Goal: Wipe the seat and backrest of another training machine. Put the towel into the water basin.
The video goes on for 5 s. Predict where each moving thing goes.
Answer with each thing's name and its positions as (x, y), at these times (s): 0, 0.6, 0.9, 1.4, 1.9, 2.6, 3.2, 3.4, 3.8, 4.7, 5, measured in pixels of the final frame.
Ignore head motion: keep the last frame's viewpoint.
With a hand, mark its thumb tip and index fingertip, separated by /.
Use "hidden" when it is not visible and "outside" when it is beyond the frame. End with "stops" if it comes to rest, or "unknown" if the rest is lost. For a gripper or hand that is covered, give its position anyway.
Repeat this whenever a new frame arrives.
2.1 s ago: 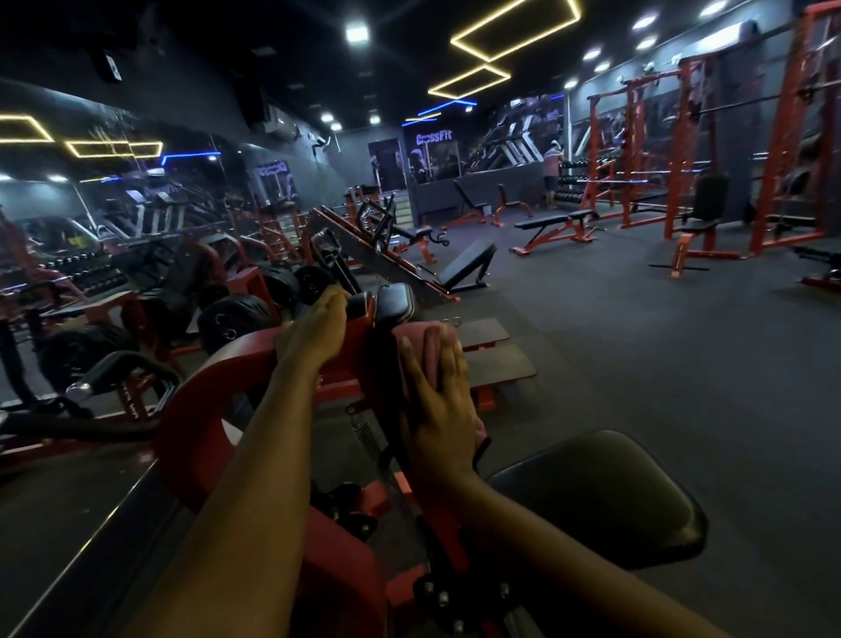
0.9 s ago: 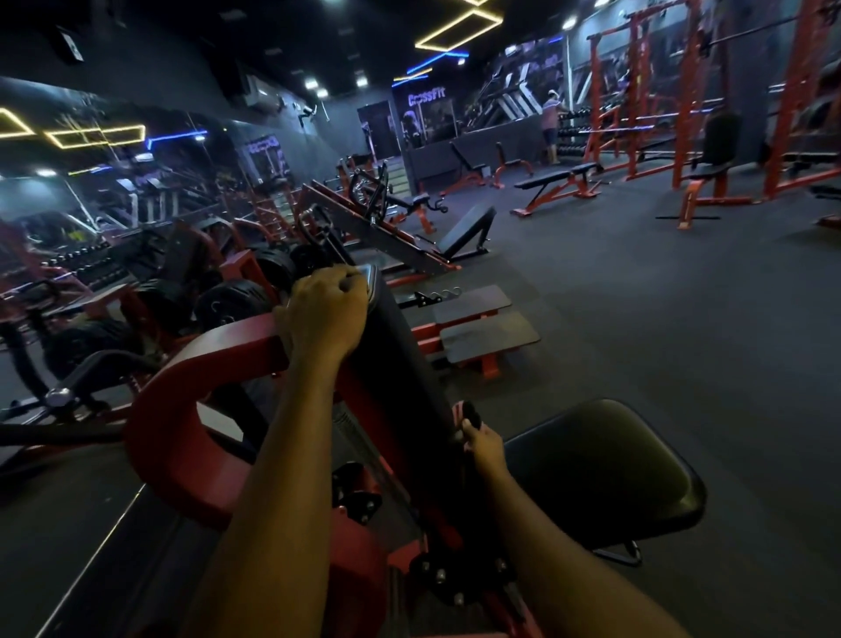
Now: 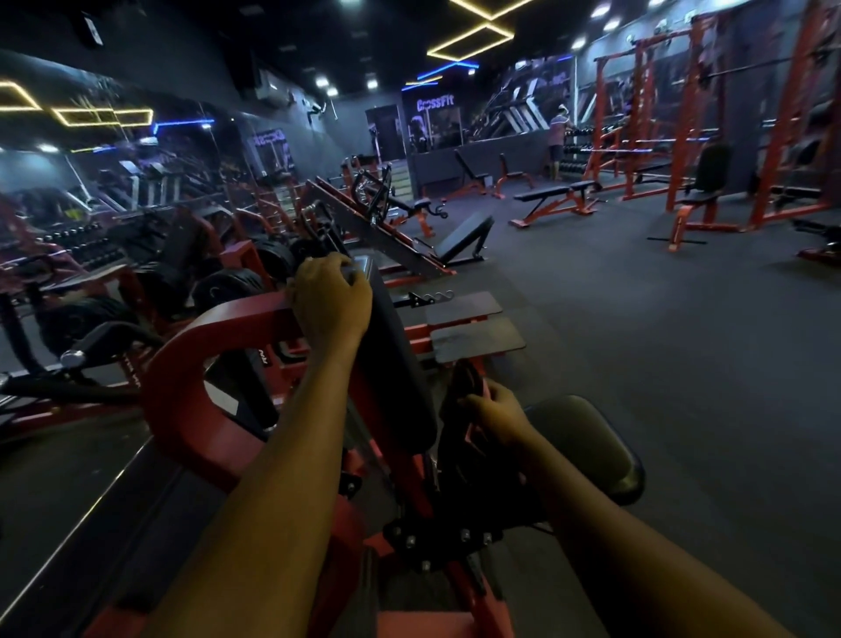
pink towel with black trim: (465, 408) (595, 404) (680, 447) (682, 441) (668, 424) (714, 410) (732, 422) (780, 441) outside hidden hidden
left hand: (351, 271)/(350, 269) (564, 376)/(558, 344) (640, 363)/(656, 367) (623, 388)/(627, 369) (582, 341)/(582, 343) (658, 364)/(624, 342) (668, 349)/(645, 361) (710, 358)/(684, 371) outside unknown
right hand: (461, 405)/(460, 393) (595, 386)/(590, 358) (691, 374)/(657, 373) (737, 396)/(732, 414) (768, 372)/(747, 385) (780, 387)/(778, 381) (836, 385)/(829, 386) outside outside unknown

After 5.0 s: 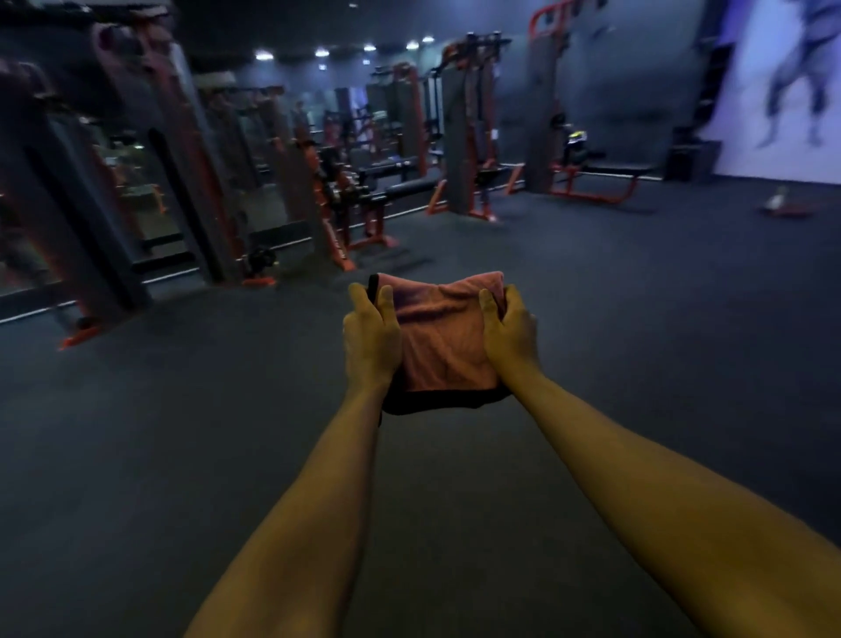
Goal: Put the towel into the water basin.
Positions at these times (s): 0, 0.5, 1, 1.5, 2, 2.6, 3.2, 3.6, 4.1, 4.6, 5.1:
pink towel with black trim: (442, 342) (590, 270) (643, 201) (638, 166) (661, 149) (677, 136) (715, 126) (727, 119) (753, 114) (770, 109) (786, 105)
left hand: (381, 289)/(372, 303) (551, 218)/(542, 230) (611, 161)/(604, 172) (615, 135)/(611, 143) (643, 122)/(638, 129) (663, 114)/(657, 120) (701, 108)/(694, 113) (715, 103)/(710, 108) (742, 99)/(737, 104) (760, 96)/(755, 100) (777, 93)/(772, 97)
right hand: (487, 291)/(490, 309) (646, 236)/(644, 254) (697, 173)/(695, 187) (678, 145)/(677, 154) (694, 130)/(693, 138) (705, 121)/(703, 128) (740, 113)/(739, 119) (751, 107)/(750, 114) (776, 102)/(774, 109) (792, 98)/(790, 103) (807, 95)/(805, 99)

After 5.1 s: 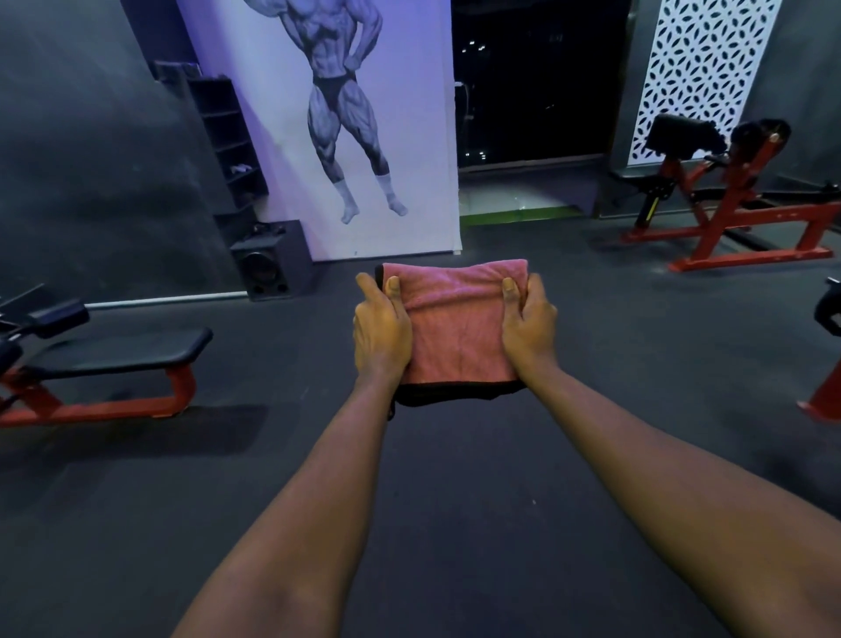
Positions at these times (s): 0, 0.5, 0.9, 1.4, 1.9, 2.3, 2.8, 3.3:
pink towel with black trim: (455, 330) (446, 230) (431, 194) (435, 176) (432, 182) (436, 211) (443, 282) (445, 330)
left hand: (387, 277)/(371, 286) (406, 195)/(398, 204) (402, 168)/(396, 177) (414, 157)/(409, 164) (414, 166)/(411, 172) (422, 198)/(418, 205) (430, 275)/(424, 280) (438, 327)/(434, 324)
right hand: (510, 279)/(513, 300) (479, 198)/(479, 210) (456, 171)/(456, 180) (454, 158)/(455, 167) (447, 168)/(449, 176) (450, 204)/(451, 210) (454, 278)/(456, 280) (452, 330)/(458, 324)

